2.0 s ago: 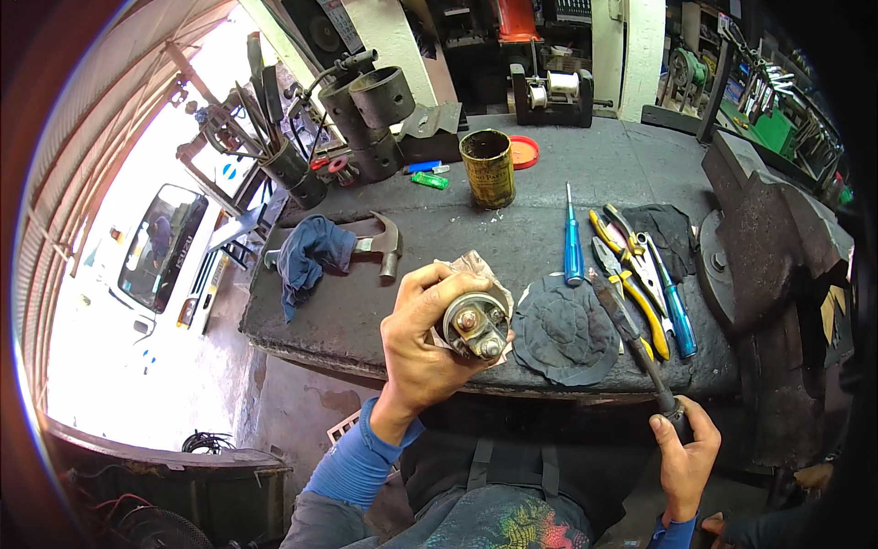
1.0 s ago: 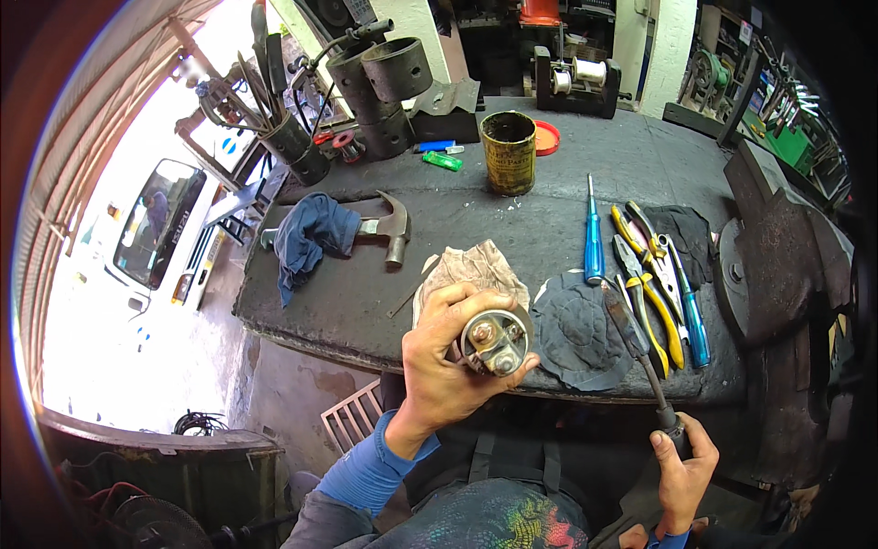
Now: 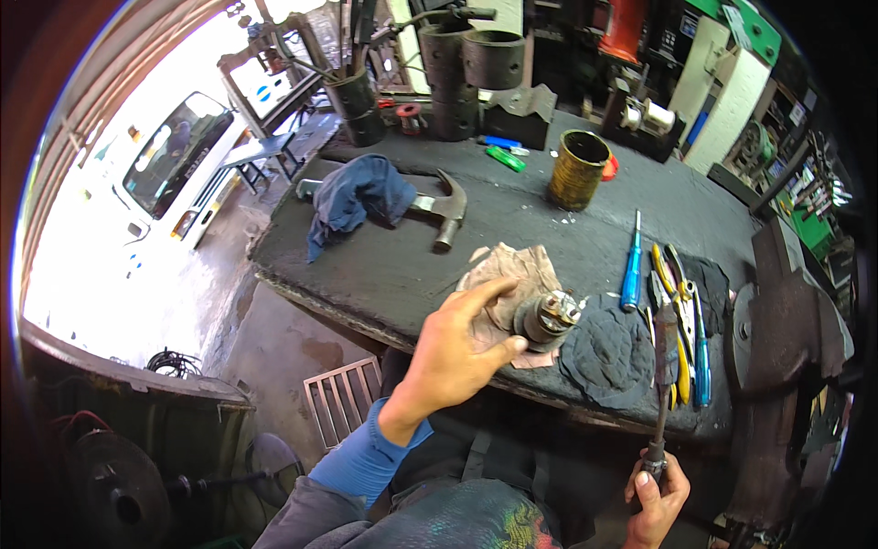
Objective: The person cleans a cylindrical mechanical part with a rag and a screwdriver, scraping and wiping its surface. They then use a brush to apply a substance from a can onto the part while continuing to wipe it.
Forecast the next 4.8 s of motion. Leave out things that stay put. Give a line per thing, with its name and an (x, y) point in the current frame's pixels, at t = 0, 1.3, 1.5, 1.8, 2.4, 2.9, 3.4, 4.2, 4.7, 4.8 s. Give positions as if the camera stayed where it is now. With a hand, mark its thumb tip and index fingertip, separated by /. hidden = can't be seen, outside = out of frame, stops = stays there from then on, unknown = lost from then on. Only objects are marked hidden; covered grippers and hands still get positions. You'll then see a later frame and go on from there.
large soldering iron with black handle: (663, 408) (337, 290) (333, 295) (386, 292) (664, 427) (610, 387) (638, 418) (654, 419) (646, 410) (644, 406)
thin flat metal blade: (454, 280) (454, 280) (454, 280) (454, 280) (454, 280) (454, 280) (481, 326) (527, 408) (541, 396) (541, 397)
left hand: (520, 340)/(511, 292) (357, 349)/(372, 331) (352, 366)/(356, 343) (401, 394)/(407, 359) (582, 464)/(599, 428) (514, 413)/(536, 376) (449, 271)/(446, 264) (519, 425)/(530, 401) (534, 415)/(545, 387) (536, 413)/(547, 383)
right hand: (642, 472)/(643, 451) (431, 358)/(425, 323) (457, 303)/(449, 289) (384, 400)/(399, 336) (577, 461)/(587, 418) (572, 450)/(578, 448) (617, 501)/(645, 485) (700, 530)/(724, 456) (713, 531)/(727, 450) (714, 528)/(727, 450)

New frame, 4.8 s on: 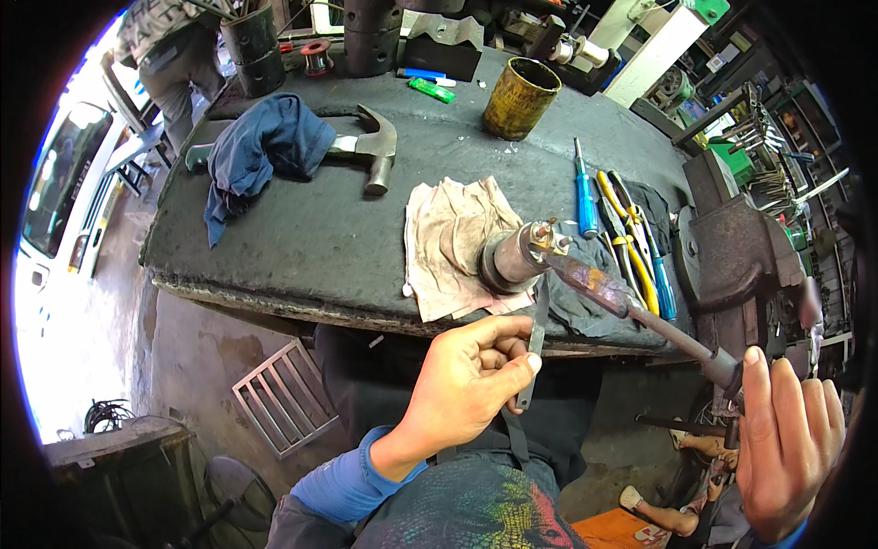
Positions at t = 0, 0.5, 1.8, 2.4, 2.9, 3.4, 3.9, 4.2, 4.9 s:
large soldering iron with black handle: (665, 329) (664, 330) (683, 272) (688, 254) (691, 240) (681, 274) (702, 210) outside outside
thin flat metal blade: (535, 343) (534, 339) (549, 321) (551, 341) (559, 339) (545, 329) (416, 239) (431, 249) (431, 249)
left hand: (536, 362)/(530, 327) (536, 357)/(533, 324) (552, 338)/(545, 303) (554, 328)/(560, 303) (560, 327)/(551, 291) (546, 328)/(545, 293) (422, 263)/(408, 232) (435, 345)/(426, 309) (369, 368)/(322, 339)
right hand: (758, 421)/(764, 352) (758, 420)/(762, 350) (772, 331)/(772, 261) unknown

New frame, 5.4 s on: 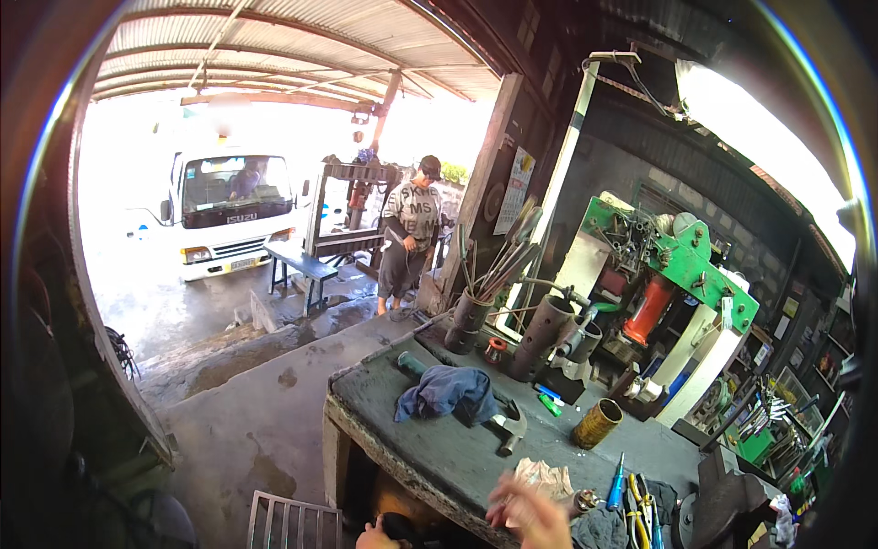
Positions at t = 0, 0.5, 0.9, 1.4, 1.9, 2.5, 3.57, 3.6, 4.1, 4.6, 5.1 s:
left hand: (405, 541)/(375, 509) (313, 471)/(311, 461) (519, 314)/(520, 312) (516, 276)/(505, 261) (519, 269)/(506, 263) (518, 273)/(512, 272) (519, 280)/(507, 277) (518, 284)/(506, 279) (579, 345)/(569, 326) (565, 353)/(552, 330) (559, 347)/(545, 323)
right hand: (502, 531)/(498, 501) outside outside outside outside outside outside outside outside outside outside

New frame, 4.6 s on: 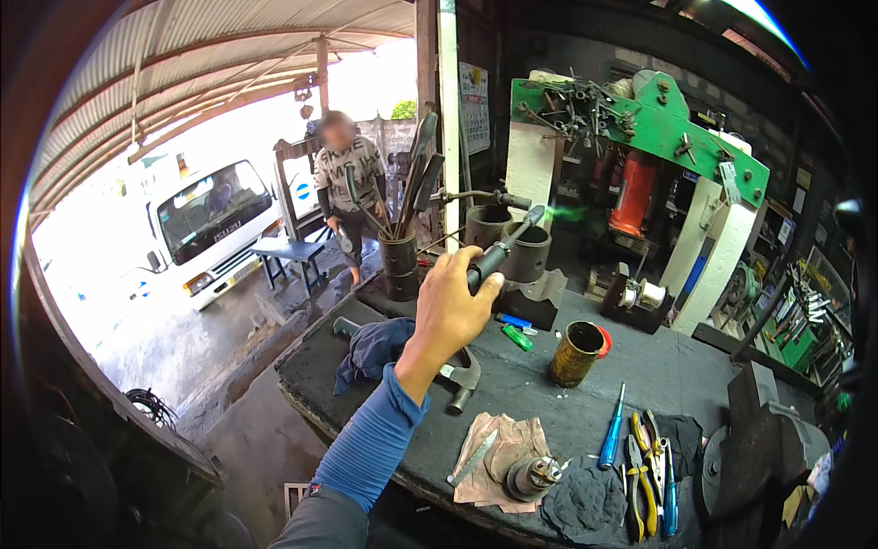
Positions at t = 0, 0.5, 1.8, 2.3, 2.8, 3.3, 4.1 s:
left hand: (495, 278)/(475, 253) (490, 271)/(469, 245) (397, 504)/(385, 521) (380, 508)/(368, 517) (368, 505)/(360, 513) (451, 505)/(444, 485) (542, 490)/(522, 446)
right hand: outside outside outside outside outside (716, 367)/(709, 341) (640, 483)/(646, 472)

